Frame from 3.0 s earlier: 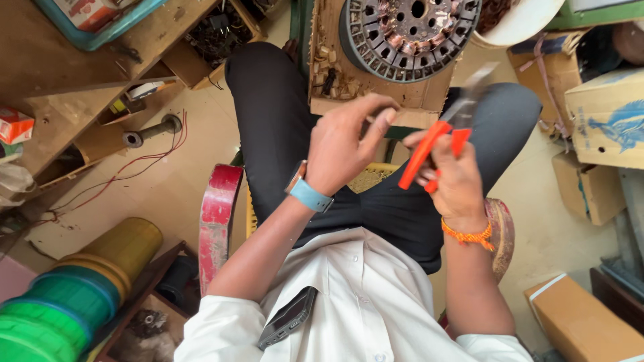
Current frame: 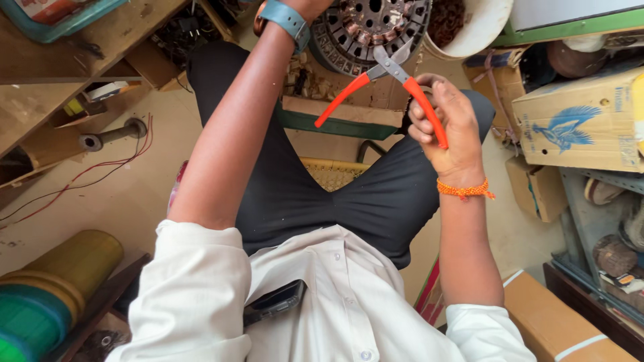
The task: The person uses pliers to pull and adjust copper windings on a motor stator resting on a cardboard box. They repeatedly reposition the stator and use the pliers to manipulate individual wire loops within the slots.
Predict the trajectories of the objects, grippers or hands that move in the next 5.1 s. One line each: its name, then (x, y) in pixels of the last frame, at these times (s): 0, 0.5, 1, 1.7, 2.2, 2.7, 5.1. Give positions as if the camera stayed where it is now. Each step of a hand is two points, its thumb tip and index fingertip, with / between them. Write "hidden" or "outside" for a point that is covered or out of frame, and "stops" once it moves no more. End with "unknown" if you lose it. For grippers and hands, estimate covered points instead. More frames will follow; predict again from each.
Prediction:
orange-handled pliers: (390, 72) (382, 82) (371, 84) (376, 90) (375, 103) (392, 111) (376, 86)
right hand: (435, 85)/(417, 82) (413, 109)/(413, 92) (415, 115)/(395, 93) (386, 112)/(352, 125) (363, 135)/(356, 139) (389, 139)/(369, 142) (396, 92)/(395, 75)

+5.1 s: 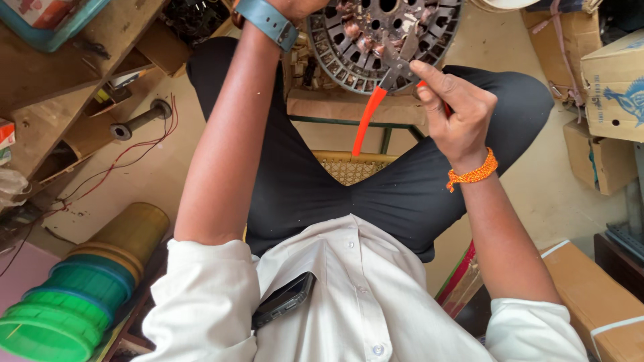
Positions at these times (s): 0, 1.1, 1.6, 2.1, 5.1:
orange-handled pliers: (396, 76) (394, 80) (395, 77) (390, 73) (400, 118)
right hand: (421, 83)/(420, 63) (410, 93)/(414, 74) (440, 102)/(414, 77) (414, 91)/(427, 71) (430, 120)/(440, 124)

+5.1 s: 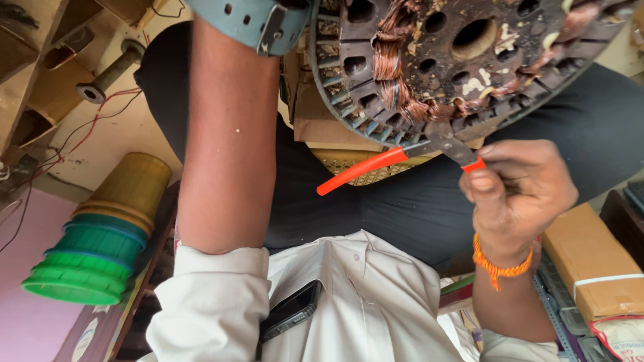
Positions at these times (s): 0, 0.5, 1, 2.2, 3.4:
orange-handled pliers: (439, 147) (436, 131) (431, 95) (452, 81) (440, 98)
round motor stator with copper windings: hidden hidden (456, 7) (456, 7) outside
right hand: (483, 170)/(492, 158) (514, 195)/(465, 141) (497, 137)/(476, 106) (500, 121)/(452, 90) (470, 136)/(479, 107)

